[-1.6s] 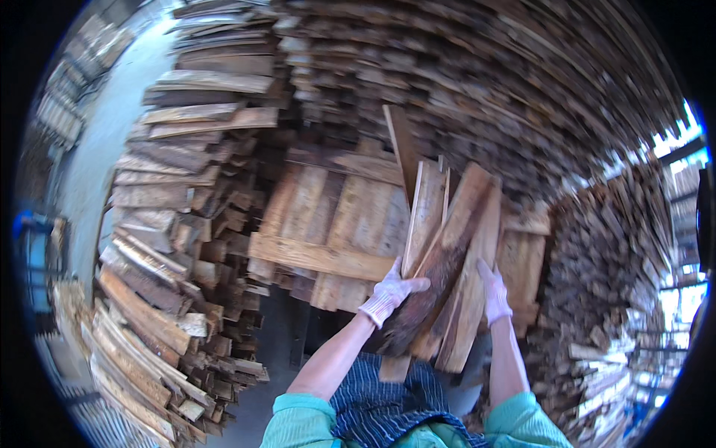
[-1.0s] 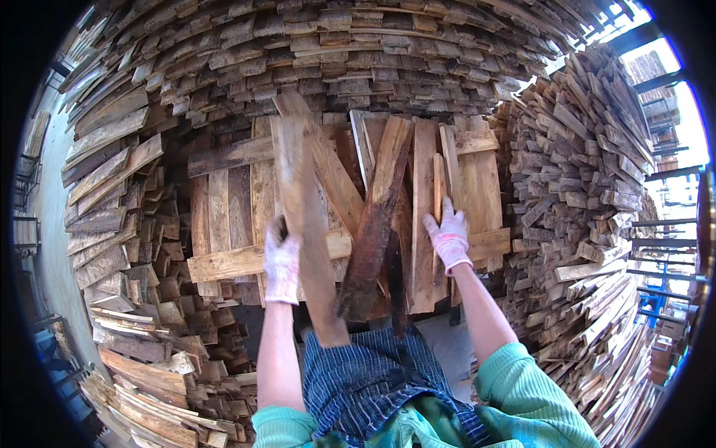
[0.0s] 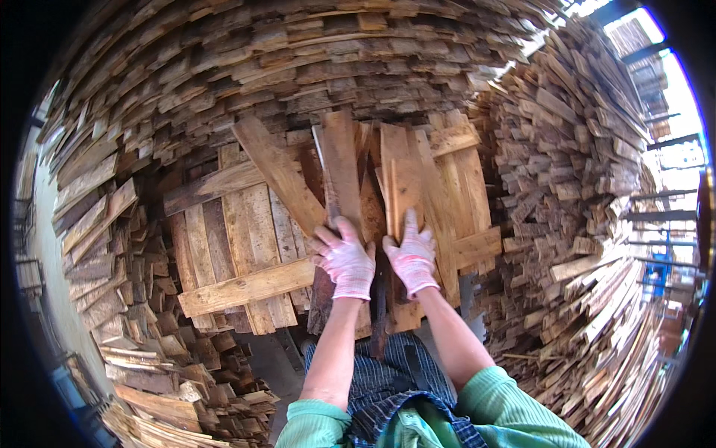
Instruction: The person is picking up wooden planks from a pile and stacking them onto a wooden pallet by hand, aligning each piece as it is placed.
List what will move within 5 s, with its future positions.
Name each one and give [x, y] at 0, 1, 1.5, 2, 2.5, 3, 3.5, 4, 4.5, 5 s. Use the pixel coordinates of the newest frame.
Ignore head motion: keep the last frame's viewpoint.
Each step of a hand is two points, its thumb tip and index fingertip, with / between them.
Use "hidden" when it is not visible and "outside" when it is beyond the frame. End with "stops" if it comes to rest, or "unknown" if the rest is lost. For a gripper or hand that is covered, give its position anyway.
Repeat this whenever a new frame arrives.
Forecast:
long brown plank with dark bark end: [339, 207] [188, 226] [201, 235] [194, 236] [188, 231] [176, 242] stops
long tan knotted plank: [401, 218] [244, 233] [211, 239] [196, 241] stops
short orange plank: [405, 224] [238, 238] [207, 232] [238, 232] [219, 247] stops
reddish bark-covered plank: hidden hidden hidden hidden hidden [342, 239] [277, 254] [264, 238] [259, 241] [246, 238]
whitish speckled plank: [339, 202] [339, 202] [339, 202] [339, 202] [339, 202] [339, 202] [339, 202] [338, 217] [285, 232] [271, 235]
wide orange-brown plank: hidden hidden hidden hidden hidden hidden [410, 228] [426, 204] [381, 209] [332, 215]
long pale tan plank: hidden hidden hidden hidden hidden hidden [431, 213] [442, 239] [430, 231] [319, 226]
long golden plank with dark side: [285, 185] [285, 185] [285, 185] [285, 185] [289, 182] [407, 187] [470, 221] [474, 214] stops
left hand: [369, 242]/[334, 217] [209, 266]/[187, 238] [203, 255]/[189, 240] [189, 236]/[186, 239] [184, 238]/[181, 238] [324, 235]/[306, 213] [269, 223]/[246, 207] [365, 219]/[329, 191] [307, 224]/[277, 196] [278, 234]/[252, 212]
right hand: [384, 240]/[414, 211] [240, 254]/[256, 215] [209, 253]/[227, 220] [244, 241]/[264, 216] [310, 216]/[324, 174] [387, 220]/[405, 187] [452, 205]/[464, 185] [428, 220]/[449, 200] [411, 251]/[435, 209] [303, 238]/[322, 200]

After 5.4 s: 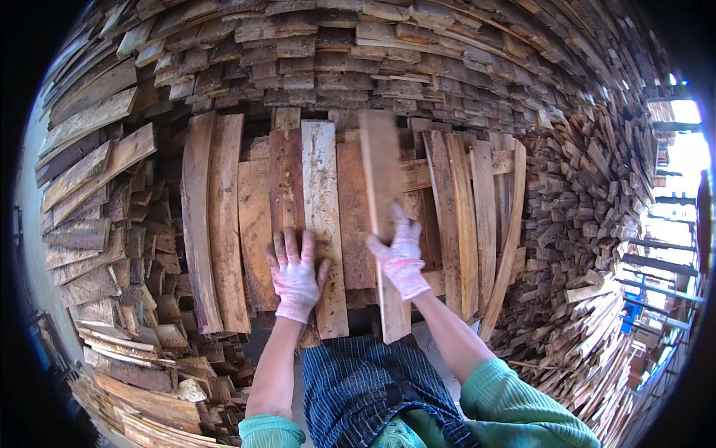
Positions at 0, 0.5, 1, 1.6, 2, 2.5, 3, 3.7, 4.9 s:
long brown plank with dark bark end: [197, 222] [197, 222] [199, 209] [200, 204] [192, 202] [196, 219] stops
brown plank with pale edge: [444, 218] [444, 218] [444, 218] [444, 218] [442, 224] [439, 225] [491, 223] [443, 209] [443, 209]
narrow yellowish plank: [464, 224] [464, 224] [464, 224] [464, 224] [459, 219] [442, 222] [499, 225] [475, 230] [464, 210]
long golden plank with dark side: [511, 241] [511, 241] [511, 241] [511, 241] [511, 241] [511, 241] [511, 241] [511, 241] [506, 223]
left hand: [327, 262]/[305, 231] [285, 323]/[278, 314] [220, 225]/[180, 208] [217, 226]/[183, 209] [221, 219]/[192, 193] [343, 234]/[330, 209] [344, 236]/[334, 210] [340, 237]/[331, 211] [359, 234]/[346, 209]
right hand: [366, 239]/[397, 203] [371, 229]/[388, 205] [381, 196]/[402, 175] [377, 209]/[399, 189] [438, 214]/[463, 189] [424, 228]/[441, 200] [476, 234]/[496, 209] [455, 234]/[468, 212] [494, 240]/[516, 222]

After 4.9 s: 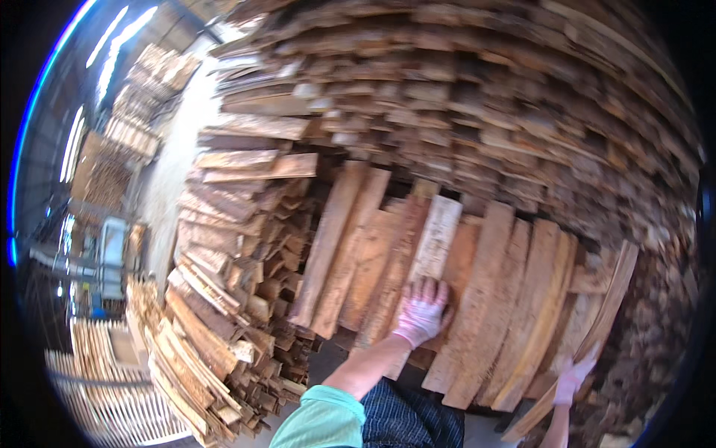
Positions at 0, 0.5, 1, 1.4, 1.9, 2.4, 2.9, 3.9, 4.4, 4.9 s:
long golden plank with dark side: [590, 342] [479, 285] [492, 279] [492, 279] [492, 279] [492, 279] [492, 279] [577, 342] [568, 320] [564, 331]
tan plank with dark stain: [235, 159] [235, 159] [225, 181] [205, 248] [213, 247] [156, 310] [227, 308] [477, 314] [477, 314] [446, 287]
long orange-tan plank: [263, 169] [263, 169] [250, 197] [205, 281] [223, 293] [193, 349] [236, 338] [386, 319] [471, 299] [471, 274]
pale plank with whitish end: [257, 127] [257, 127] [257, 127] [247, 135] [298, 223] [389, 333] [375, 335] [377, 344] [377, 344] [369, 341]
left hand: [449, 309]/[445, 283] [285, 197]/[302, 204] [257, 193]/[272, 190] [215, 304]/[224, 301] [218, 294]/[232, 295] [189, 373]/[199, 342] [232, 350]/[261, 332] [388, 349]/[380, 326] [498, 329]/[463, 309] [363, 360]/[366, 322]
right hand: [572, 357]/[599, 343] [479, 319]/[489, 297] [309, 174]/[301, 156] [291, 151]/[287, 123] [362, 299]/[366, 251] [436, 383]/[440, 349] [437, 379]/[430, 349] [558, 357]/[594, 329] [556, 328]/[566, 309] [470, 324]/[483, 290]

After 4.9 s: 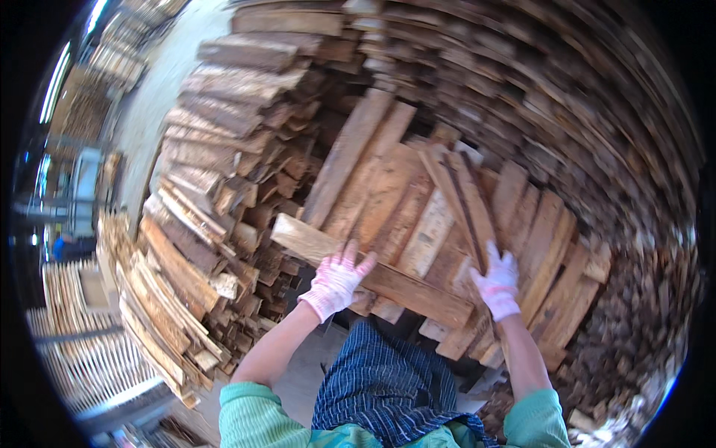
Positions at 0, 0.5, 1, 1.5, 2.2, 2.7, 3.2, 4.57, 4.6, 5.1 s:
tan plank with dark stain: [461, 230] [441, 143] [429, 141] [524, 188] stops
long orange-tan plank: [479, 224] [420, 130] [406, 126] [427, 137] stops
white-edged plank: hidden hidden hidden hidden [240, 46] [237, 44] [197, 69] [260, 119] [278, 123] [497, 252]
dark bark plank: [246, 54] [246, 54] [246, 54] [246, 54] [246, 54] [246, 56] [204, 85] [251, 146] [264, 149] [442, 223]
light orange plank: hidden hidden hidden hidden hidden hidden [203, 109] [261, 162] [274, 167] [430, 238]
pale rough speckled plank: hidden hidden hidden hidden hidden [234, 88] [198, 110] [249, 164] [259, 169] [411, 199]
left hand: [363, 295]/[373, 253] [369, 267]/[382, 251] [362, 271]/[375, 255] [343, 269]/[357, 250] [359, 252]/[362, 220] [243, 132]/[229, 124] [213, 129]/[206, 135] [272, 229]/[270, 202] [281, 241]/[279, 213] [366, 282]/[369, 240]
right hand: [473, 272]/[490, 242] [461, 171]/[453, 137] [445, 166]/[436, 134] [562, 314]/[569, 311] [498, 227]/[506, 207] [296, 61]/[336, 42] [240, 146]/[254, 115] [281, 202]/[314, 168] [292, 214]/[325, 179] [452, 310]/[489, 299]

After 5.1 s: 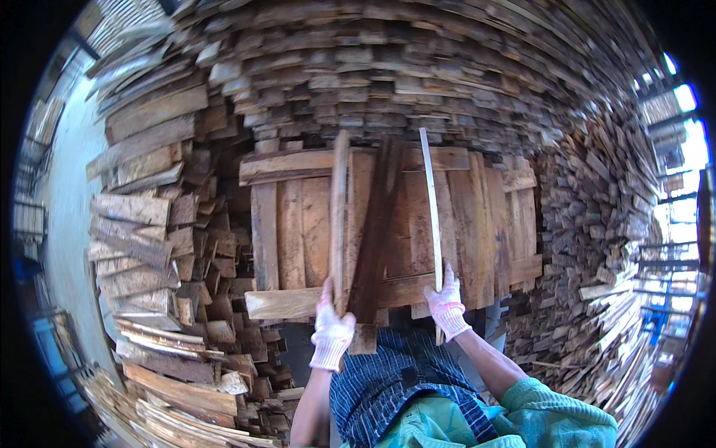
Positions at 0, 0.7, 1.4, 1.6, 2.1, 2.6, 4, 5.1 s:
white-edged plank: [433, 224] [521, 224] stops
dark bark plank: [377, 230] [532, 221] [549, 217] stops
light orange plank: [372, 245] [519, 222] [520, 216] [523, 223] [534, 221] [530, 248] [539, 219] hidden
pale rough speckled plank: [339, 224] [372, 233] [368, 248] [368, 248] [371, 243] [543, 223] [546, 209] hidden
left hand: [345, 311]/[325, 278] [396, 297]/[371, 260] [536, 285]/[521, 266] [456, 271]/[434, 248] [377, 258]/[357, 224] [545, 219]/[528, 201] [535, 283]/[538, 257] [178, 324]/[168, 307]
right hand: [426, 288]/[449, 260] [506, 261]/[514, 245] [511, 231]/[524, 210] [513, 226]/[529, 210] [528, 218]/[535, 203] [532, 209]/[526, 197] [534, 220]/[544, 204] [176, 186]/[169, 165]

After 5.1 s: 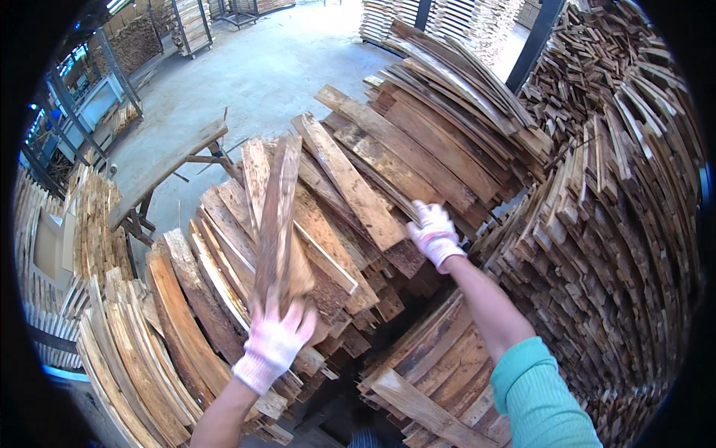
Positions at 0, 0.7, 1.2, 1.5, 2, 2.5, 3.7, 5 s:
bunch of brown planks: [280, 224] [262, 225] [264, 231] [253, 247] [287, 315] [307, 369] [491, 376] [480, 376]
long brown mottled plank: [386, 162] [386, 143] [315, 225] [300, 232] [314, 313] [327, 376] [551, 425] [566, 408]
left hand: [301, 331]/[313, 311] [282, 286]/[242, 265] [303, 291]/[261, 256] [273, 287]/[237, 258] [327, 380]/[330, 363] [356, 444]/[334, 423] [447, 435]/[452, 409] [474, 391]/[488, 355]
right hand: [411, 225]/[419, 201] [425, 202]/[440, 193] [331, 308]/[345, 293] [316, 328]/[335, 314] [343, 408]/[358, 375] [343, 440]/[353, 398] [512, 428]/[522, 428] [546, 414]/[556, 388]

